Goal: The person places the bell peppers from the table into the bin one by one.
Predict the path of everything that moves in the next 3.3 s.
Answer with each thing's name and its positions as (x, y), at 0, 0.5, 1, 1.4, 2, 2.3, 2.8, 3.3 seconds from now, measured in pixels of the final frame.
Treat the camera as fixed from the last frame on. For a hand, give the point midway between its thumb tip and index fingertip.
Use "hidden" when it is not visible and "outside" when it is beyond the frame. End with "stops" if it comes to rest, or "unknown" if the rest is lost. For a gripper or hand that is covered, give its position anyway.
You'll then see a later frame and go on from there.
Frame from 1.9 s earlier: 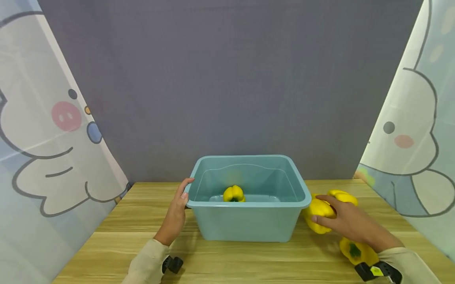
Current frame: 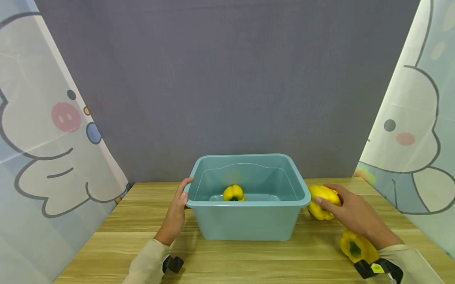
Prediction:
yellow bell pepper: (324, 199) (325, 196) (324, 183) (321, 173) (299, 161) (293, 157) (279, 154) (275, 153)
right hand: (326, 196) (329, 192) (332, 178) (329, 166) (306, 153) (299, 152) (283, 149) (276, 148)

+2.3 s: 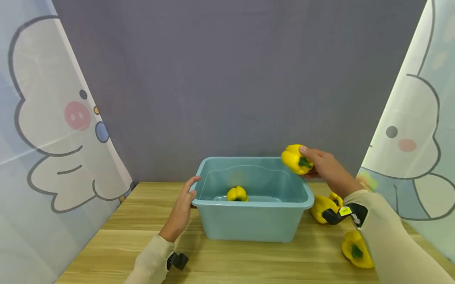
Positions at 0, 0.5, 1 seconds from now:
yellow bell pepper: (297, 159) (283, 156) (279, 155)
right hand: (303, 154) (287, 151) (281, 150)

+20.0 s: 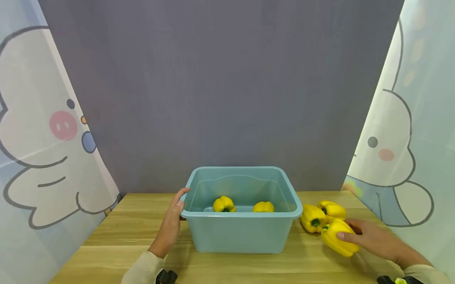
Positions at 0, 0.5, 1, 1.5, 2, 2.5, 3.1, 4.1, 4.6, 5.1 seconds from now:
yellow bell pepper: (341, 237) (343, 226) (342, 220) (340, 217) (340, 214) (339, 213) (337, 213) (336, 211) (335, 207) (334, 202)
right hand: (343, 235) (346, 223) (348, 217) (349, 214) (349, 212) (348, 211) (348, 211) (346, 210) (346, 206) (344, 200)

